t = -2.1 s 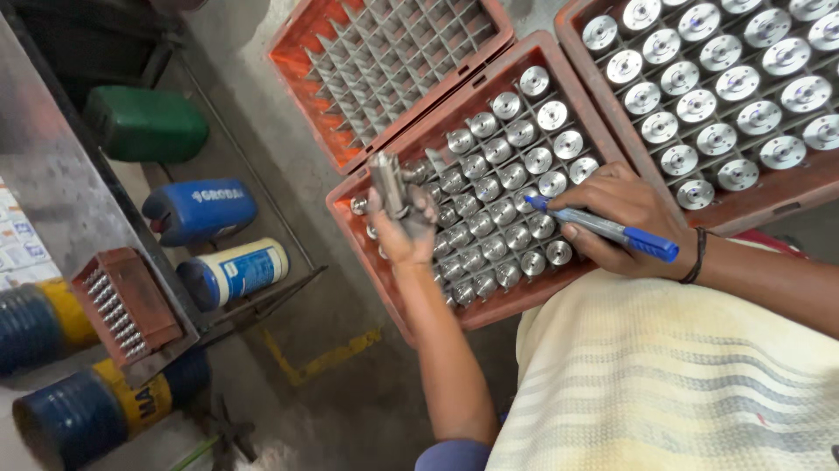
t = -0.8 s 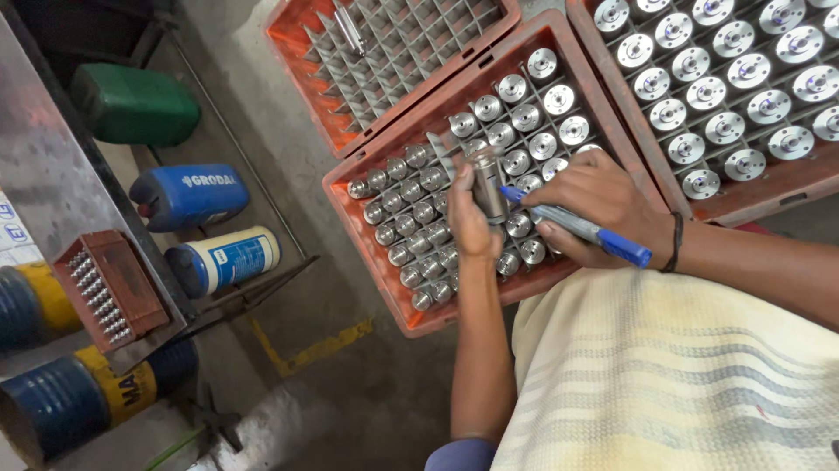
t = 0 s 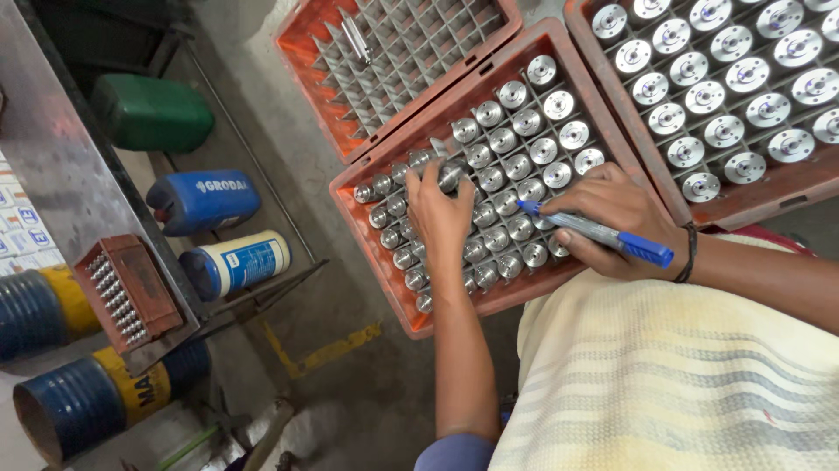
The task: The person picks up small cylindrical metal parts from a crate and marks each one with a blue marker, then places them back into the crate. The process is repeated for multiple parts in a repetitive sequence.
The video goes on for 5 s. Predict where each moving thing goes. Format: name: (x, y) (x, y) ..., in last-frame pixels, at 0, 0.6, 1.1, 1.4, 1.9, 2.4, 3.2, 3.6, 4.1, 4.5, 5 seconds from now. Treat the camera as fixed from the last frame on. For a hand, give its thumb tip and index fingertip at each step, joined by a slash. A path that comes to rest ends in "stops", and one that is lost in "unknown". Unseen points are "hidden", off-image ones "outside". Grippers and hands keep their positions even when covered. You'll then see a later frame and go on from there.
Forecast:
blue marker: (595, 233) (578, 244) (597, 233) (603, 228) (601, 225) (609, 225) (594, 241) (596, 243) (597, 234) (604, 234) (584, 262)
cylindrical metal part: (478, 156) (486, 179) (502, 192) (468, 164) (479, 154) stops
cylindrical metal part: hidden hidden hidden hidden (466, 190) (472, 187) (505, 198) (476, 188) (490, 186) (493, 177) (493, 177)
cylindrical metal part: hidden hidden hidden hidden hidden hidden hidden hidden hidden (452, 202) (494, 217)
left hand: (466, 177)/(442, 158) (459, 157)/(483, 141) (494, 171)/(504, 153) (479, 173)/(451, 143) (492, 187)/(469, 184) (484, 178)/(456, 179) (485, 181)/(494, 174) (495, 182)/(472, 168) (488, 193)/(468, 197) (459, 202)/(437, 187) (470, 197)/(489, 188)
right hand: (563, 232)/(549, 210) (551, 239)/(536, 219) (561, 239)/(547, 224) (566, 227)/(555, 205) (568, 226)/(554, 204) (572, 224)/(560, 204) (559, 252)/(545, 234) (560, 246)/(548, 228) (562, 238)/(550, 217) (567, 238)/(555, 219) (546, 269)/(532, 250)

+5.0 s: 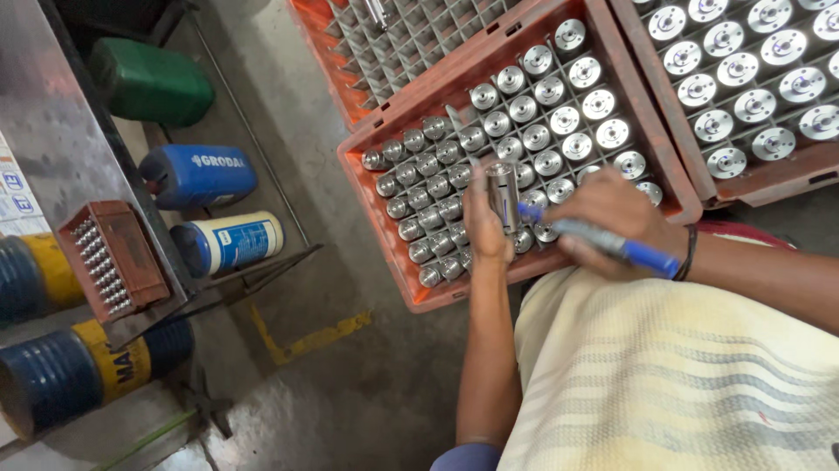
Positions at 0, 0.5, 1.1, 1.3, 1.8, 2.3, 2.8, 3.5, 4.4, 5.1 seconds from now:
blue marker: (599, 238) (601, 225) (574, 259) (570, 242) (567, 255) (573, 219) (553, 236) (569, 219) (559, 246) (567, 212)
cylindrical metal part: (503, 196) (475, 176) hidden hidden hidden hidden hidden hidden hidden hidden
cylindrical metal part: hidden hidden (442, 193) (491, 190) (482, 200) hidden hidden hidden hidden hidden
cylindrical metal part: hidden hidden hidden hidden hidden (441, 158) (479, 186) (444, 161) hidden hidden
cylindrical metal part: hidden hidden hidden hidden hidden hidden hidden hidden (483, 181) (421, 143)
left hand: (481, 174)/(500, 166) (491, 183)/(468, 167) (418, 181)/(442, 158) (468, 174)/(490, 165) (465, 177)/(479, 171) (463, 161)/(432, 149) (459, 171)/(479, 159) (453, 165)/(435, 151) (459, 165)/(485, 154) (435, 153)/(407, 132)
right hand: (559, 244)/(546, 223) (564, 226)/(553, 208) (547, 252)/(532, 233) (536, 252)/(524, 233) (537, 248)/(524, 233) (546, 222)/(532, 200) (523, 239)/(510, 225) (538, 219)/(526, 199) (529, 231)/(517, 221) (535, 213)/(525, 193)

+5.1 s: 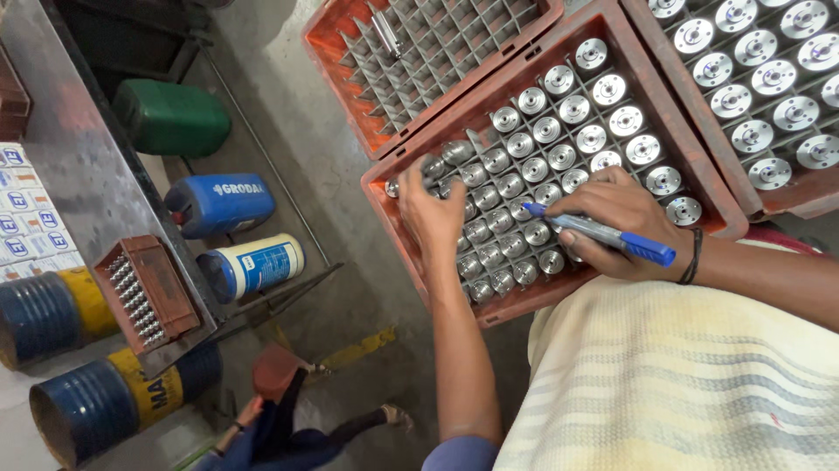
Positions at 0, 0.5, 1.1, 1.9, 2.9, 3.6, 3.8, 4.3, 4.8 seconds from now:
blue marker: (599, 232) (578, 266) (586, 250) (593, 234) (578, 265) (589, 236) stops
cylindrical metal part: hidden (451, 197) (499, 211) hidden hidden hidden hidden hidden hidden
cylindrical metal part: hidden hidden hidden (448, 188) (487, 218) (444, 188) (451, 193) (454, 184) (454, 184)
left hand: (456, 175)/(427, 156) (416, 181)/(443, 165) (485, 192)/(491, 177) (461, 189)/(434, 182) (473, 196)/(477, 189) (461, 207)/(421, 186) (456, 213)/(444, 197) (476, 215)/(450, 207) (483, 205)/(460, 191)
right hand: (565, 233)/(554, 214) (550, 259)/(532, 242) (556, 257)/(541, 244) (561, 239)/(548, 217) (549, 261)/(535, 248) (556, 242)/(543, 223) (557, 241)/(544, 221) (559, 240)/(545, 219) (556, 244)/(542, 224)

